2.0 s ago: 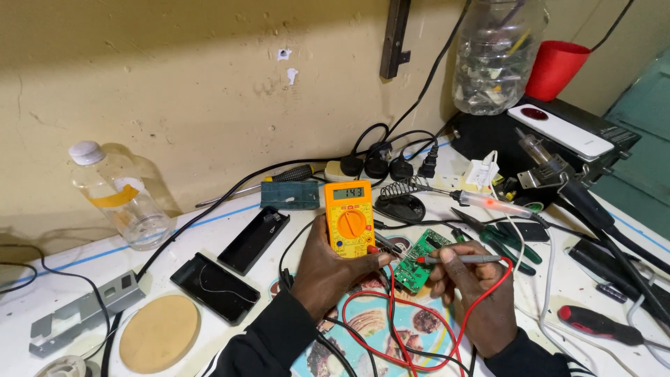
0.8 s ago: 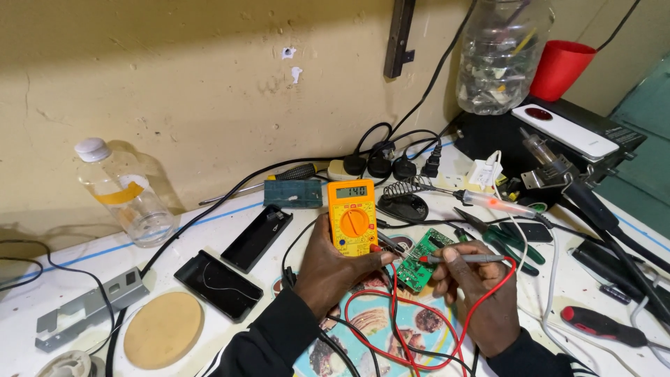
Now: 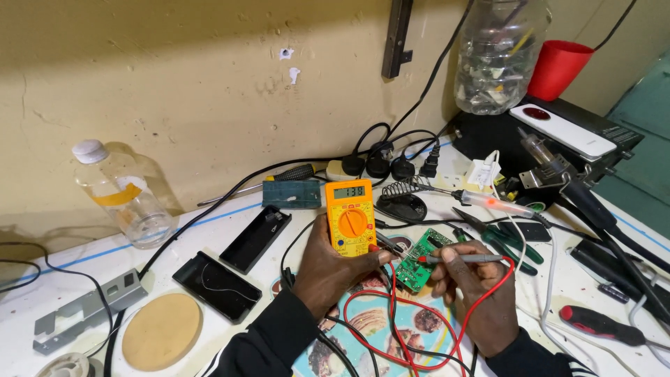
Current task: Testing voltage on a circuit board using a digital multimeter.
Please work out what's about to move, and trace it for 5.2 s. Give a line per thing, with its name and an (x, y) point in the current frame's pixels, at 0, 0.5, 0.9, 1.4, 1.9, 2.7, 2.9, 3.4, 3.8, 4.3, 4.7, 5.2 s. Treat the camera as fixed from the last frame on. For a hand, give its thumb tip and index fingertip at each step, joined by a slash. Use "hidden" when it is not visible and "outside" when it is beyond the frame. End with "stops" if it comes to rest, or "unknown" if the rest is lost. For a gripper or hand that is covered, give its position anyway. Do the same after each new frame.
yellow digital multimeter: (352, 219) (351, 219) (351, 218) (354, 215) (351, 214) (359, 214) (359, 215) (358, 221) (360, 223) (354, 229) (352, 233) (355, 228)

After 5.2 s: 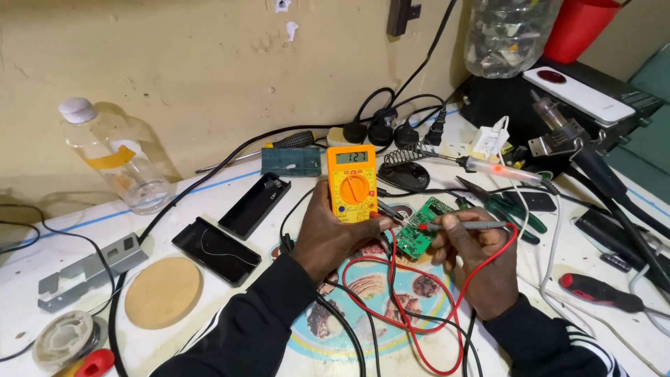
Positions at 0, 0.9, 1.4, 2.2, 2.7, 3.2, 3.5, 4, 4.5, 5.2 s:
yellow digital multimeter: (353, 184) (353, 185) (349, 193) (323, 209) (316, 237) (314, 211) stops
grey test probe with red lead: (468, 226) (469, 226) (471, 251) (429, 268) stops
grey test probe with black lead: (388, 210) (390, 211) (386, 207) (372, 200) (372, 200) (398, 217) stops
soldering iron with clear glowing handle: (490, 168) (490, 168) (490, 168) (490, 168) (561, 166) (543, 217) (533, 228) (528, 230) stops
left hand: (390, 223)/(356, 185) (390, 224)/(356, 186) (356, 179)/(341, 186) (326, 193)/(307, 169) (326, 203)/(316, 199) (393, 225)/(403, 206) (391, 216)/(396, 211) (392, 215)/(399, 216) stops
right hand: (448, 220)/(443, 227) (448, 220)/(445, 227) (437, 248)/(448, 245) (489, 213)/(477, 200) (588, 165)/(551, 159) (526, 212)/(522, 205) (516, 225)/(512, 225) (512, 227)/(506, 227) (509, 227)/(503, 227) (510, 225)/(517, 233)

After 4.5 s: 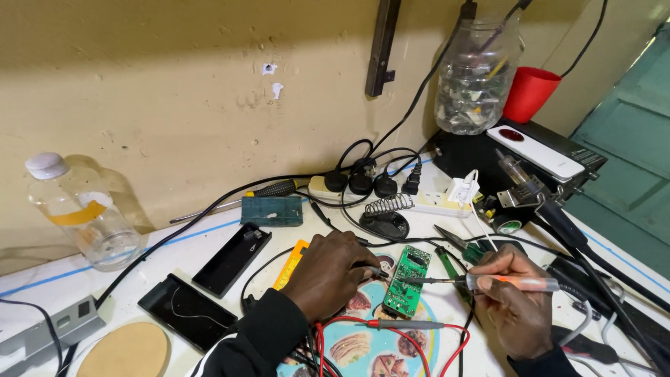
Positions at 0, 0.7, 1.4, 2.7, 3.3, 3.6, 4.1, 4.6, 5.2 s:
grey test probe with black lead: (374, 271) (373, 271) (373, 271) (357, 255) (344, 248) stops
green circuit board: (406, 282) (406, 282) (406, 282) (406, 282) (406, 282) (411, 276) (408, 271) (442, 283) (448, 286)
soldering iron with clear glowing handle: (500, 283) (500, 281) (500, 281) (528, 261) (535, 257) (526, 256) (539, 255) stops
left hand: (372, 268)/(379, 267) (373, 266)/(378, 269) (372, 266)/(377, 269) (354, 257)/(360, 258) (341, 242)/(344, 233) (438, 300)/(386, 275) (402, 294)/(393, 259) (432, 306)/(424, 263) (444, 312)/(430, 263)
right hand: (484, 279)/(478, 278) (484, 275)/(492, 284) (484, 275)/(490, 282) (518, 255)/(518, 258) (522, 251)/(526, 253) (512, 249)/(516, 255) (528, 249)/(530, 248) (535, 247)/(535, 249) (534, 246)/(537, 249)

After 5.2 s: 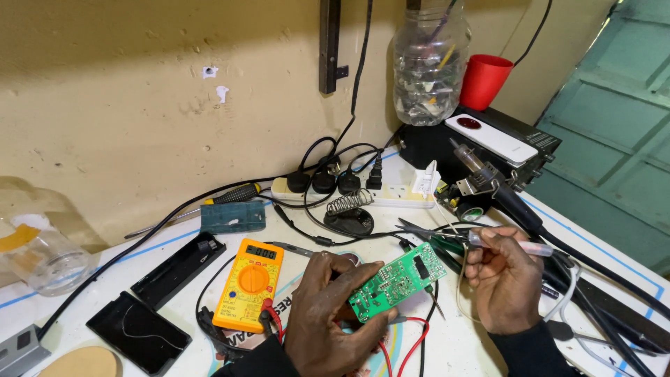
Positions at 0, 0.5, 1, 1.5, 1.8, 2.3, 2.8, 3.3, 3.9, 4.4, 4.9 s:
green circuit board: (397, 282) (375, 279) (373, 275) (374, 273) (374, 273) (367, 266) (364, 264) (365, 263) (364, 263) (366, 261) (362, 257)
soldering iron with clear glowing handle: (496, 242) (474, 232) (425, 200) (425, 205) (422, 207) stops
left hand: (392, 308)/(379, 260) (375, 302)/(362, 257) (371, 297)/(354, 259) (368, 294)/(353, 261) (371, 292)/(353, 261) (361, 281)/(345, 255) (355, 278)/(338, 249) (358, 279)/(340, 250) (355, 281)/(340, 247) (352, 280)/(336, 242) (342, 278)/(333, 241)
right hand: (488, 233)/(490, 236) (473, 226)/(463, 223) (422, 191)/(419, 197) (421, 198)/(412, 206) (413, 214)/(409, 215) (409, 264)/(405, 249) (429, 317)/(423, 320) (445, 339)/(438, 340) (475, 361)/(469, 357) (454, 343)/(449, 339) (402, 258)/(394, 253)

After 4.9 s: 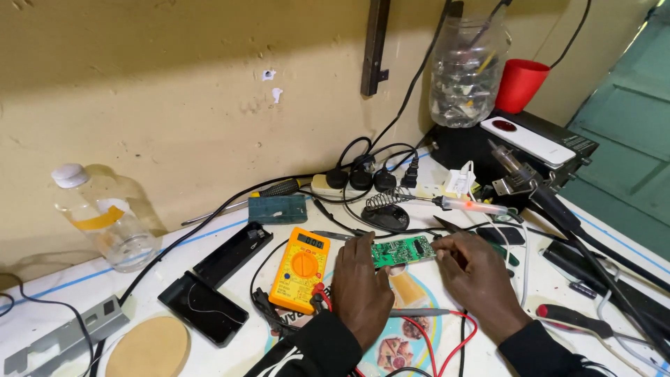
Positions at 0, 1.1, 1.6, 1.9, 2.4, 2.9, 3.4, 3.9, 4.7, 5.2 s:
green circuit board: (401, 250) (402, 253) (402, 251) (402, 253) (403, 251) (402, 251) (391, 259) (406, 256) stops
thin piece of solder wire: (205, 310) (205, 310) (205, 310) (205, 310) (205, 310) (203, 321) (314, 261) (424, 202) (435, 236) (428, 245)
dark teal rectangular piece: (277, 209) (277, 209) (277, 209) (277, 209) (277, 209) (277, 209) (277, 209) (293, 211) (388, 229) (395, 234)
left hand: (381, 270)/(373, 234) (384, 274)/(377, 238) (393, 274)/(374, 236) (405, 277)/(379, 239) (401, 280)/(382, 239) (406, 270)/(375, 234) (405, 265)/(380, 238) (282, 224)/(287, 202) (373, 245)/(379, 241) (375, 250)/(387, 235)
right hand: (441, 252)/(432, 247) (442, 266)/(436, 252) (446, 265)/(441, 252) (446, 259)/(440, 249) (258, 307)/(269, 309) (239, 321)/(249, 318) (385, 233)/(378, 215) (449, 200)/(438, 201) (452, 244)/(451, 247) (441, 251)/(434, 249)

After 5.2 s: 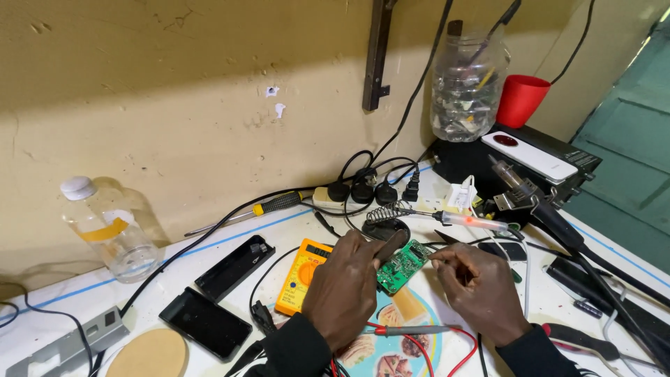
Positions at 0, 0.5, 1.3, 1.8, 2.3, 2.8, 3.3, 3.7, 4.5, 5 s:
green circuit board: (402, 267) (402, 267) (402, 267) (397, 271) (384, 278) (407, 264) (389, 283) (389, 290) stops
dark teal rectangular piece: (392, 245) (390, 244) (392, 247) (316, 206) (289, 225) (265, 241) stops
left hand: (371, 261)/(384, 246) (370, 258)/(387, 241) (375, 263)/(388, 246) (302, 223)/(311, 204) (283, 212)/(282, 195) (418, 287)/(384, 262) (384, 306)/(366, 282) (379, 311)/(364, 284) (390, 308)/(375, 263) (389, 260)/(393, 238)
right hand: (438, 263)/(431, 261) (439, 262)/(432, 262) (438, 270)/(427, 269) (420, 255)/(413, 241) (391, 247)/(377, 229) (444, 247)/(432, 236) (428, 255)/(428, 245) (407, 243)/(402, 233) (393, 237)/(394, 242) (400, 251)/(399, 247)

